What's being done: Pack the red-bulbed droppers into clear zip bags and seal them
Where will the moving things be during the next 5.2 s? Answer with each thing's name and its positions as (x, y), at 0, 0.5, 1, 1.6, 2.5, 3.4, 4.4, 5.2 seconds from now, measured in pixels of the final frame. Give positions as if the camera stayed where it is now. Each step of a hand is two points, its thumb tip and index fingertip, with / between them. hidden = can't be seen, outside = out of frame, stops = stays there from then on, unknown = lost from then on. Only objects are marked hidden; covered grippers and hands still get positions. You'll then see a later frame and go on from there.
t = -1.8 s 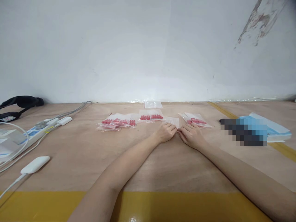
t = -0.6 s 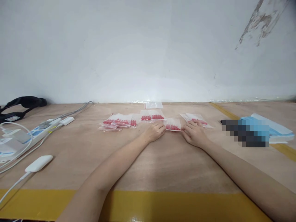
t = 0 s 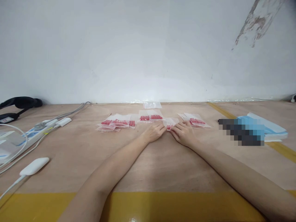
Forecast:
zip bag of red droppers: (170, 125) (169, 124) (173, 125) (176, 122) (169, 116) stops
zip bag of red droppers: (191, 118) (191, 118) (191, 118) (191, 118) (190, 120) (180, 115) (154, 131) (154, 131)
left hand: (165, 129)/(166, 130) (165, 128)/(166, 128) (163, 129)/(164, 130) (161, 125)/(160, 117) (163, 125)/(161, 119) (158, 132)/(159, 122) (149, 141)/(152, 140) (146, 139)/(147, 139)
right hand: (172, 130)/(172, 131) (168, 129)/(168, 130) (183, 129)/(184, 132) (180, 129)/(177, 128) (188, 125)/(189, 122) (173, 109)/(175, 115) (166, 138)/(164, 140) (167, 136)/(166, 139)

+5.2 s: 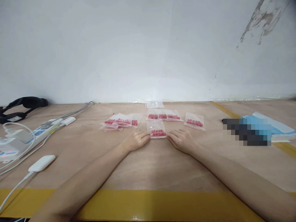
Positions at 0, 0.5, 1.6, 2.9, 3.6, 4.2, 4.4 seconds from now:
zip bag of red droppers: (157, 130) (157, 130) (159, 130) (169, 114) stops
zip bag of red droppers: (195, 121) (195, 121) (195, 121) (195, 121) (159, 134) (155, 131) (154, 131)
left hand: (149, 138)/(150, 138) (157, 138)/(159, 136) (150, 136)/(149, 137) (150, 135)/(153, 130) (157, 151)/(160, 135) (153, 143)/(154, 137) (150, 139)/(151, 139)
right hand: (169, 136)/(168, 138) (166, 137)/(167, 139) (171, 136)/(173, 138) (178, 118)/(175, 115) (164, 143)/(157, 139) (165, 138)/(164, 138) (166, 137)/(166, 138)

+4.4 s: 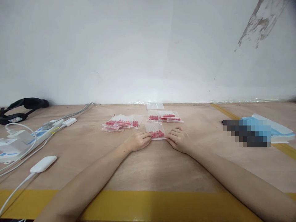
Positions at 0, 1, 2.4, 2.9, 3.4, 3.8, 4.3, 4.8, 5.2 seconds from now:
zip bag of red droppers: (156, 131) (155, 130) (158, 130) (161, 130) (165, 129) (168, 124) (188, 111) (184, 117) (184, 117)
zip bag of red droppers: (123, 121) (123, 121) (123, 121) (123, 121) (123, 121) (123, 119) (124, 122) (153, 131) (153, 131)
left hand: (151, 140)/(152, 140) (161, 139)/(162, 139) (160, 137)/(161, 138) (157, 136)/(156, 137) (140, 134)/(141, 134) (134, 130)/(134, 122) (128, 123)/(132, 121) (157, 139)/(161, 137) (151, 140)/(152, 138)
right hand: (167, 138)/(166, 139) (165, 138)/(166, 139) (164, 137)/(162, 137) (167, 135)/(167, 137) (174, 133)/(174, 132) (174, 126)/(169, 126) (190, 111)/(188, 110) (175, 130)/(173, 124) (166, 137)/(162, 138)

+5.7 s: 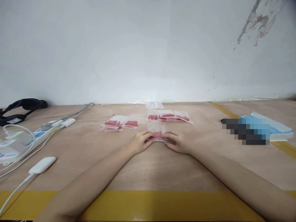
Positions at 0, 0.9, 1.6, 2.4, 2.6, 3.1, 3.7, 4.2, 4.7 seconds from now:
zip bag of red droppers: (157, 133) (156, 129) (159, 130) (158, 126) (158, 115) (147, 116) stops
zip bag of red droppers: (132, 121) (132, 121) (132, 121) (133, 121) (132, 123) (143, 134) (155, 133) (158, 134) (159, 132)
left hand: (154, 140)/(155, 136) (163, 138)/(164, 139) (153, 137)/(151, 139) (140, 128)/(139, 120) (140, 131)/(135, 126) (154, 145)/(149, 139) (153, 145)/(156, 135) (154, 144)/(155, 141) (161, 141)/(163, 141)
right hand: (167, 142)/(162, 138) (167, 138)/(165, 139) (170, 137)/(170, 139) (167, 128)/(163, 129) (164, 116)/(161, 117) (151, 122)/(149, 119) (167, 142)/(166, 144) (168, 140)/(168, 142) (165, 140)/(166, 142)

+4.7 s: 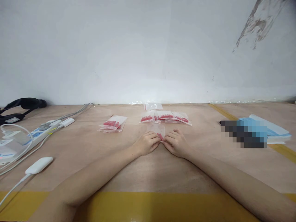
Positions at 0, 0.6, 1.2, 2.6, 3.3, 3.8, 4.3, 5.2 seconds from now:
zip bag of red droppers: (157, 133) (158, 133) (156, 135) (135, 119) stops
zip bag of red droppers: (113, 122) (113, 122) (113, 122) (116, 123) (137, 128) (158, 132) stops
zip bag of red droppers: (111, 128) (111, 128) (111, 128) (111, 128) (114, 131) stops
left hand: (160, 142)/(162, 142) (153, 140)/(152, 142) (155, 145)/(159, 138) (113, 127)/(116, 124) unknown

